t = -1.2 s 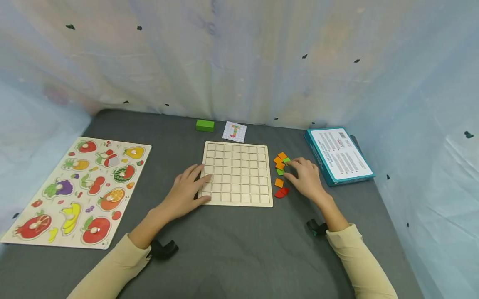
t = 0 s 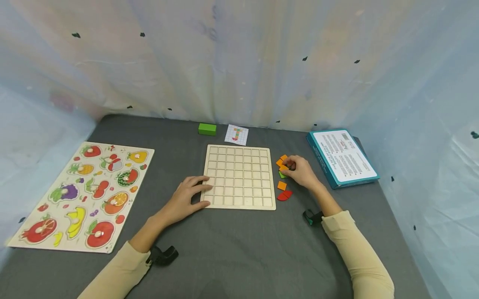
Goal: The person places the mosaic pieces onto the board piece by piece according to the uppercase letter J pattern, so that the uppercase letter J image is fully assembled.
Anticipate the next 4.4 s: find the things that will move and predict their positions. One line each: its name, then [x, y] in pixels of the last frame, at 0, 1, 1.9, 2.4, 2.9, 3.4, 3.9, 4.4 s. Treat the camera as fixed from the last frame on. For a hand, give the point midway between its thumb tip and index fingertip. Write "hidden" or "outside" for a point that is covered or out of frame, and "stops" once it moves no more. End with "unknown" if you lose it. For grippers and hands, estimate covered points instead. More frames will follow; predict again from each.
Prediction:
orange square tile: [284, 169] [237, 157] [230, 158] stops
right hand: [279, 169] [233, 154] [225, 157] [225, 158] [225, 157] [261, 142] [282, 157] [282, 158]

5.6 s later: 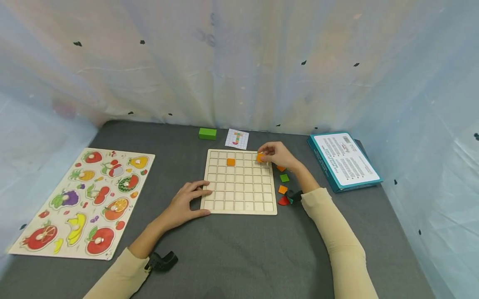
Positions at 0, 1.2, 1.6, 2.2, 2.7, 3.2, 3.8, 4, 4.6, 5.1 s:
orange square tile: [260, 157] [248, 163] stops
green square tile: [291, 168] [291, 168] [291, 168] [291, 168] [291, 168] [290, 167] [291, 167] [290, 162] [241, 159] [239, 163]
right hand: [257, 156] [244, 161] [244, 162] [245, 163] [272, 155] [287, 167] [288, 167] [287, 161] [239, 156] [235, 160]

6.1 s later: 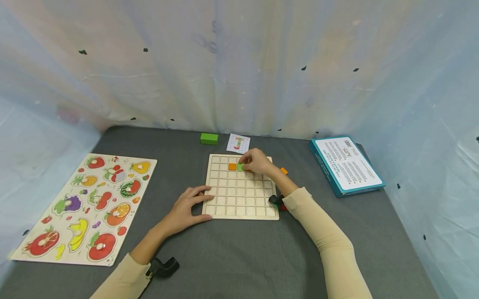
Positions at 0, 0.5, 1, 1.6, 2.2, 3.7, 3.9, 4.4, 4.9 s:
orange square tile: [284, 171] [284, 171] [284, 171] [283, 172] [285, 172] [241, 171] [241, 171] [240, 175] [240, 175]
right hand: [237, 166] [244, 161] [279, 168] [279, 172] [280, 173] [238, 170] [237, 170] [237, 174] [237, 175]

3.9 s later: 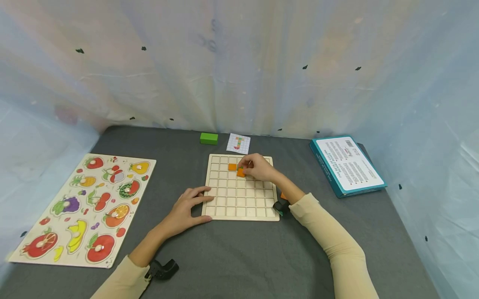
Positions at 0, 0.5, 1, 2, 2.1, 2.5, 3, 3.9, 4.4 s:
right hand: [237, 171] [237, 175] [237, 175] [237, 190] [236, 190] [236, 190] [270, 183] [285, 185] [284, 184]

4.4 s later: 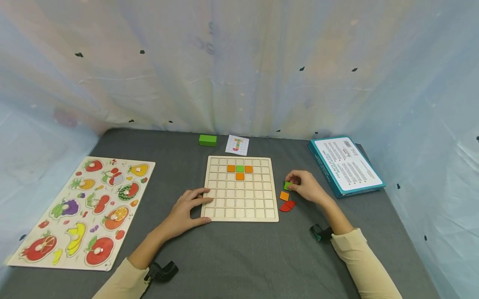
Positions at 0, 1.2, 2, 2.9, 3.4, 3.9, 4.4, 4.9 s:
green square tile: [287, 186] [239, 184] stops
right hand: [283, 185] [235, 183] stops

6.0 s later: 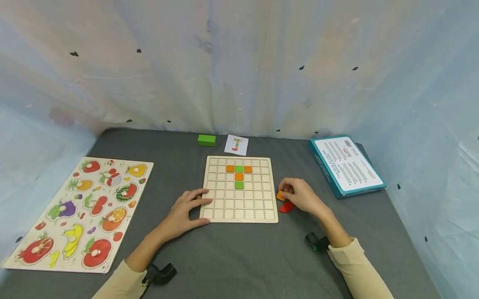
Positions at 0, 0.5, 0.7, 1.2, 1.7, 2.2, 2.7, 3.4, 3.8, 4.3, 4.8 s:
orange square tile: [281, 196] [249, 193] [241, 191] stops
right hand: [276, 194] [243, 189] [236, 188] [235, 191] [234, 194] [234, 195] [234, 196] [257, 192] [285, 203] stops

